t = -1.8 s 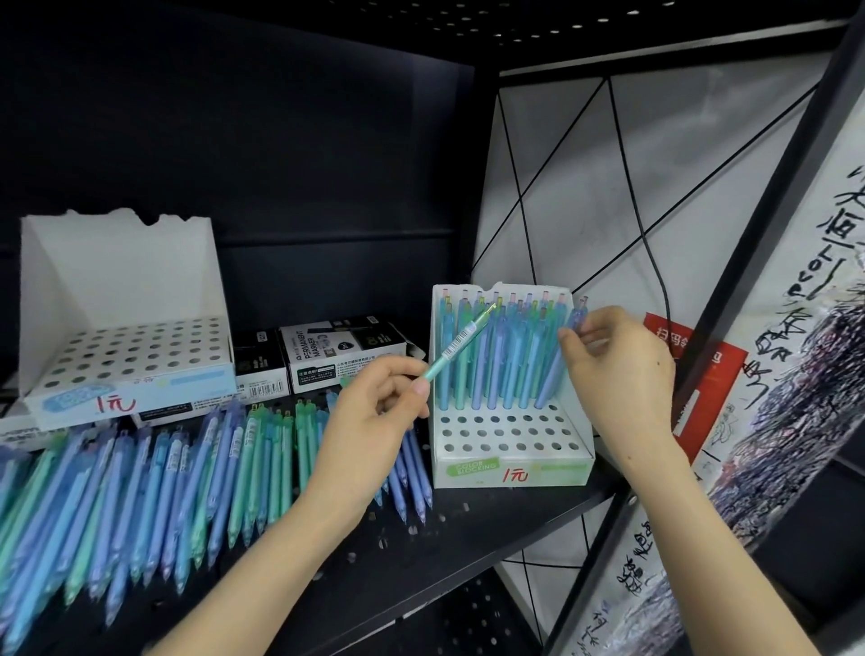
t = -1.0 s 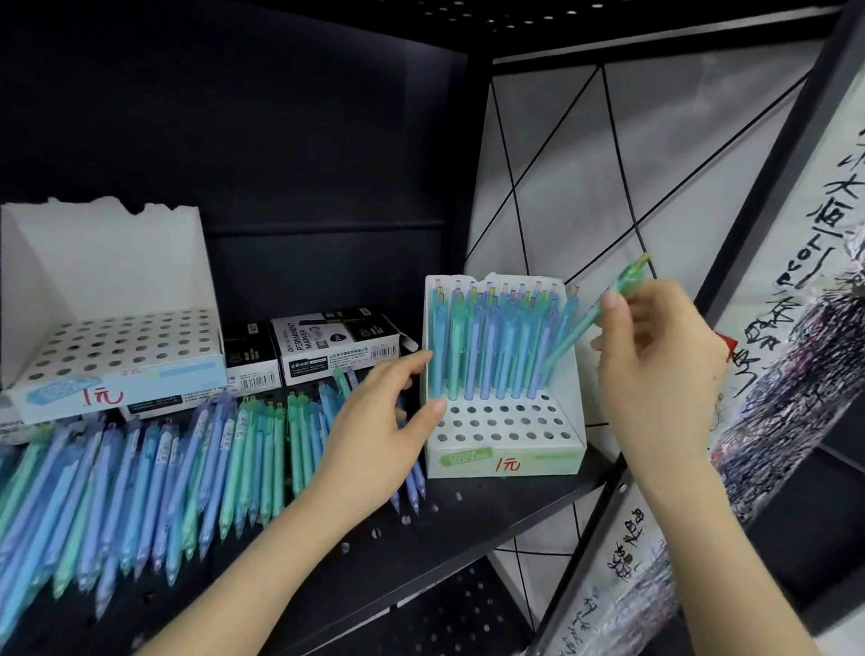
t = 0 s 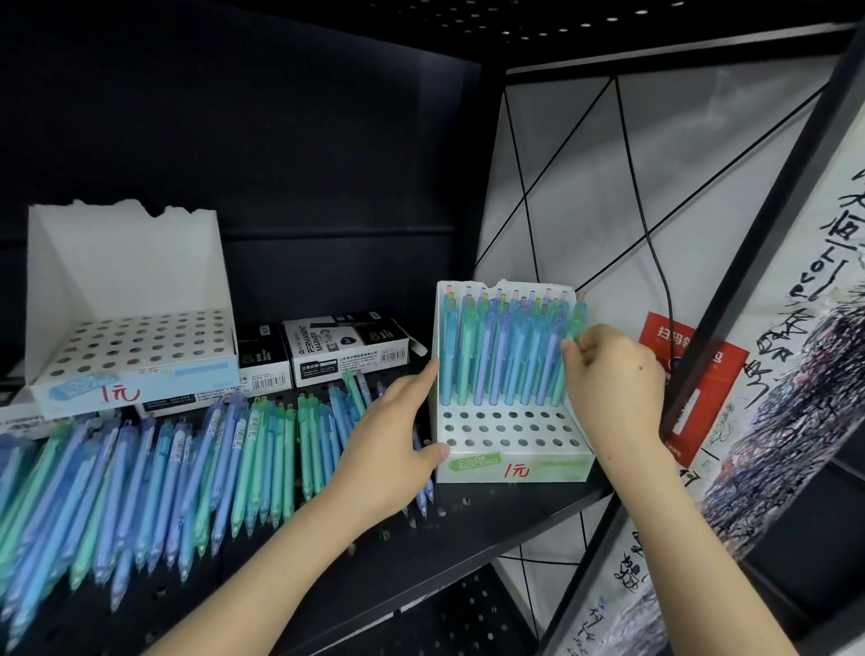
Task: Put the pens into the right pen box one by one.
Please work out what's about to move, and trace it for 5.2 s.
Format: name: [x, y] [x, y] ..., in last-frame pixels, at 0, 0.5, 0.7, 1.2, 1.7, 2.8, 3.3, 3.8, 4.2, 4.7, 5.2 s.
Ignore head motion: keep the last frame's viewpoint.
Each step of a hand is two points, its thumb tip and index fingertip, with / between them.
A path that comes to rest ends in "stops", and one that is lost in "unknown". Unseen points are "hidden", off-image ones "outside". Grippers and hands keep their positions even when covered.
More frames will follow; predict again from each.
lavender pen: hidden hidden hidden hidden [205, 430] [262, 380] [543, 343] [472, 357] [451, 361] stops
green pen: hidden hidden hidden hidden hidden [95, 382] [344, 353] [362, 368] [371, 367] [421, 355] [496, 350]
light blue pen: hidden hidden hidden hidden hidden [35, 441] [323, 398] [340, 426] [346, 416] [370, 438] [356, 398]
lavender pen: hidden hidden hidden hidden outside [59, 372] [320, 341] [336, 361] [343, 360] [383, 350] [351, 335]
left hand: [450, 440]/[438, 344] [266, 428]/[267, 377] [47, 485]/[3, 441] [10, 498]/outside outside [109, 376]/[122, 381] [345, 356]/[356, 350] [367, 371]/[377, 372] [376, 373]/[385, 374] [411, 385]/[424, 391] [373, 353]/[397, 341]
right hand: [570, 337]/[578, 356] [340, 396]/[345, 381] [200, 434]/[243, 388] [176, 457]/[236, 384] [215, 441]/[223, 412] [244, 406]/[243, 382] [519, 342]/[502, 342] [458, 365]/[463, 370] [440, 378]/[457, 399] [416, 348]/[409, 364] [506, 324]/[499, 332]

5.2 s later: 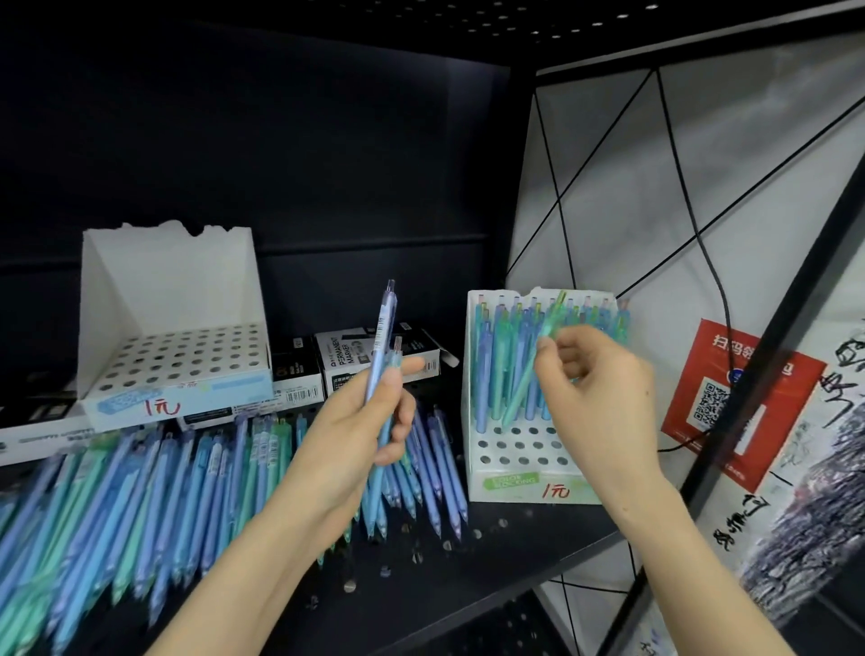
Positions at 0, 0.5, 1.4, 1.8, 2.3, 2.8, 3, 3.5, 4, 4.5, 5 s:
green pen: [532, 363] [510, 378] [503, 374] stops
light blue pen: [385, 419] [397, 421] [582, 368] [550, 369] [537, 377] [521, 387] stops
lavender pen: [381, 349] [384, 351] [399, 364] [421, 364] [443, 371] [466, 383] [473, 384] [599, 365] [553, 381] [542, 387] [542, 387]
left hand: [403, 367]/[428, 354] [410, 373]/[432, 358] [412, 393]/[437, 390] [405, 388]/[429, 394] [425, 401]/[449, 393] [440, 415]/[461, 402] [449, 416]/[469, 401] [491, 444]/[477, 370] [495, 462]/[469, 365] [370, 434]/[361, 382] [70, 507]/[4, 477]
right hand: [543, 334]/[535, 344] [516, 357]/[514, 370] [623, 320]/[599, 336] [567, 315]/[565, 333] [551, 329]/[549, 326] [520, 354]/[524, 323] [514, 354]/[516, 346] [624, 324]/[609, 329] [551, 346]/[550, 326] [403, 413]/[403, 402] [201, 483]/[263, 402]

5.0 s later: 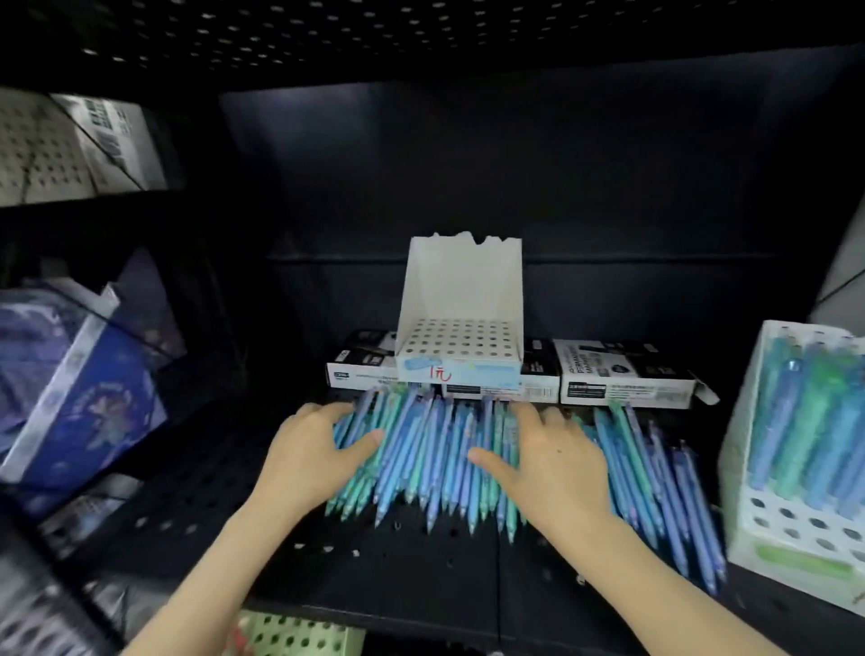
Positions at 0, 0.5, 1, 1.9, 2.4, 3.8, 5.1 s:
green pen: hidden hidden [520, 449] [569, 430] outside outside outside
light blue pen: hidden hidden [364, 404] [410, 398] [651, 364] [863, 410] hidden
green pen: hidden hidden [379, 403] [420, 382] [636, 362] [730, 392] [780, 407]
green pen: hidden hidden [373, 410] [411, 389] [641, 371] [732, 387] [769, 402]
left hand: [386, 427]/[353, 395] [418, 436]/[374, 396] [363, 414]/[362, 433] [401, 423]/[433, 410] [649, 386]/[672, 380] [718, 433]/[752, 437] [752, 444]/[784, 456]
right hand: [464, 439]/[510, 389] [475, 440]/[508, 397] [503, 422]/[517, 400] [586, 379]/[559, 384] outside outside [853, 398]/[858, 405]

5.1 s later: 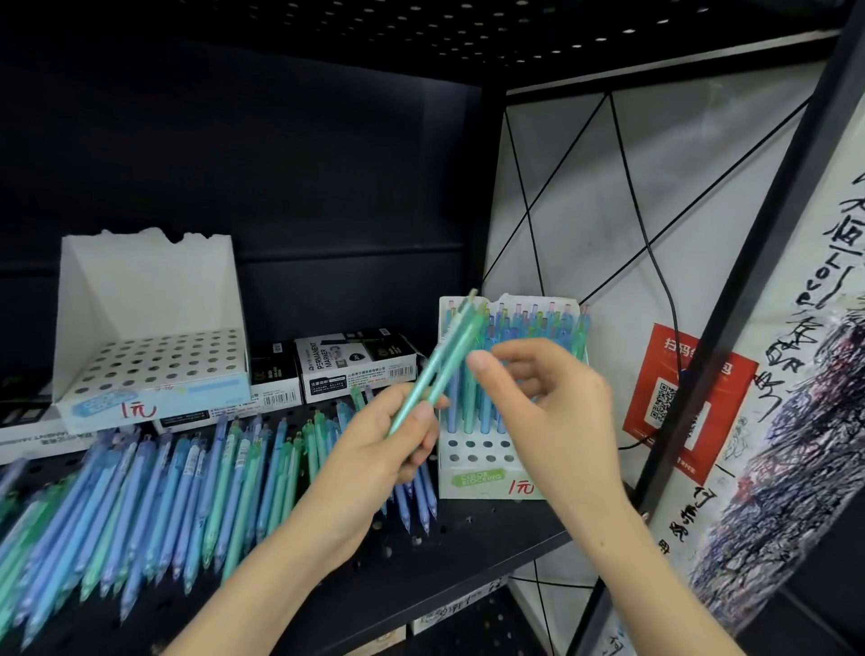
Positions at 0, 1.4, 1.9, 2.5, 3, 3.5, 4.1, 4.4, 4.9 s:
green pen: [451, 365] [563, 381] [563, 381] [563, 381] [563, 381] [563, 381] hidden hidden hidden
green pen: [432, 365] [502, 397] [592, 361] [578, 377] [577, 380] [580, 382] hidden hidden hidden
left hand: [432, 401]/[453, 404] [457, 430]/[485, 416] [469, 445]/[443, 358] [469, 458]/[442, 359] [467, 457]/[444, 359] [370, 437]/[369, 389] [96, 492]/[49, 455] [123, 492]/[61, 470] [70, 496]/[49, 513]
right hand: [473, 351]/[484, 354] [513, 369]/[499, 389] [581, 322]/[597, 342] [568, 346]/[579, 367] [586, 364]/[585, 363] [408, 396]/[406, 389] [165, 485]/[227, 413] [170, 479]/[223, 408] [226, 439]/[246, 414]

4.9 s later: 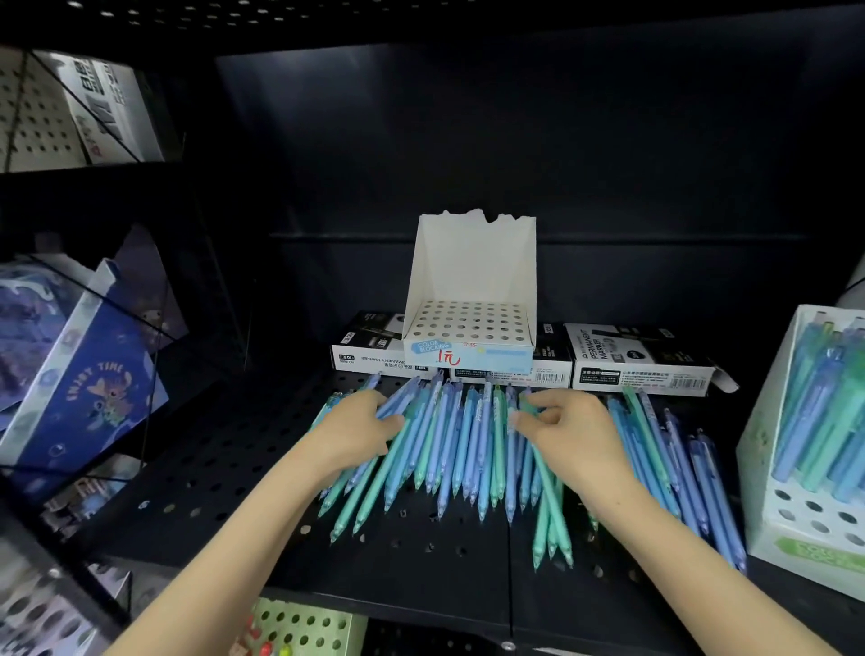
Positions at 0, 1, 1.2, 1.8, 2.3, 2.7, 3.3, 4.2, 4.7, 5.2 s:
green pen: [543, 467] outside outside [816, 438] stops
lavender pen: [395, 402] [567, 379] [645, 372] [694, 378] [844, 415] outside outside [843, 446] stops
light blue pen: [388, 408] [571, 361] [637, 370] [674, 374] [715, 387] [698, 384] [751, 408] outside stops
lavender pen: [399, 394] [565, 346] [637, 347] [664, 353] [713, 359] [690, 376] [746, 390] [748, 381] outside outside
left hand: [403, 409]/[391, 416] [580, 362]/[603, 348] [657, 357]/[681, 346] [695, 390]/[695, 414] [729, 409]/[731, 429] [687, 405]/[721, 415] [733, 434]/[765, 448] [700, 410]/[743, 438] [771, 480]/[816, 456] [776, 501]/[808, 428]
right hand: [512, 402]/[525, 384] outside outside [821, 374]/[845, 383] outside outside [809, 387]/[819, 396] outside outside outside

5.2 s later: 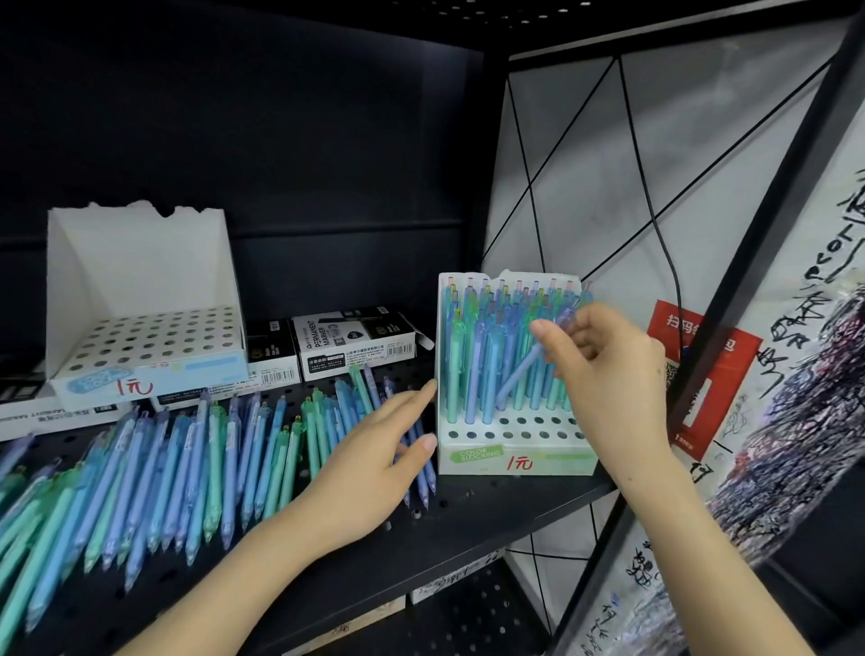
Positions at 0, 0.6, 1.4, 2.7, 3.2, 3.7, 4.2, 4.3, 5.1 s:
lavender pen: [532, 354] [511, 375] stops
lavender pen: hidden hidden hidden [247, 441] [258, 422] [527, 340] [552, 353] [552, 352] [532, 368]
bunch of lavender, blue and green pens: hidden hidden hidden [27, 546] outside [288, 432] [343, 444] [344, 445] [357, 435]
left hand: [440, 428]/[448, 366] [439, 432]/[448, 369] [32, 504]/[18, 469] [89, 453]/[63, 479] [46, 443]/[71, 473] [324, 341]/[343, 360] [382, 359]/[402, 367] [386, 363]/[406, 366] [392, 358]/[419, 350]
right hand: [531, 316]/[551, 337] [511, 355]/[520, 373] [138, 466]/[207, 402] [203, 431]/[237, 422] [235, 417]/[234, 411] [519, 328]/[508, 335] [550, 331]/[548, 338] [547, 330]/[547, 336] [522, 359]/[541, 380]

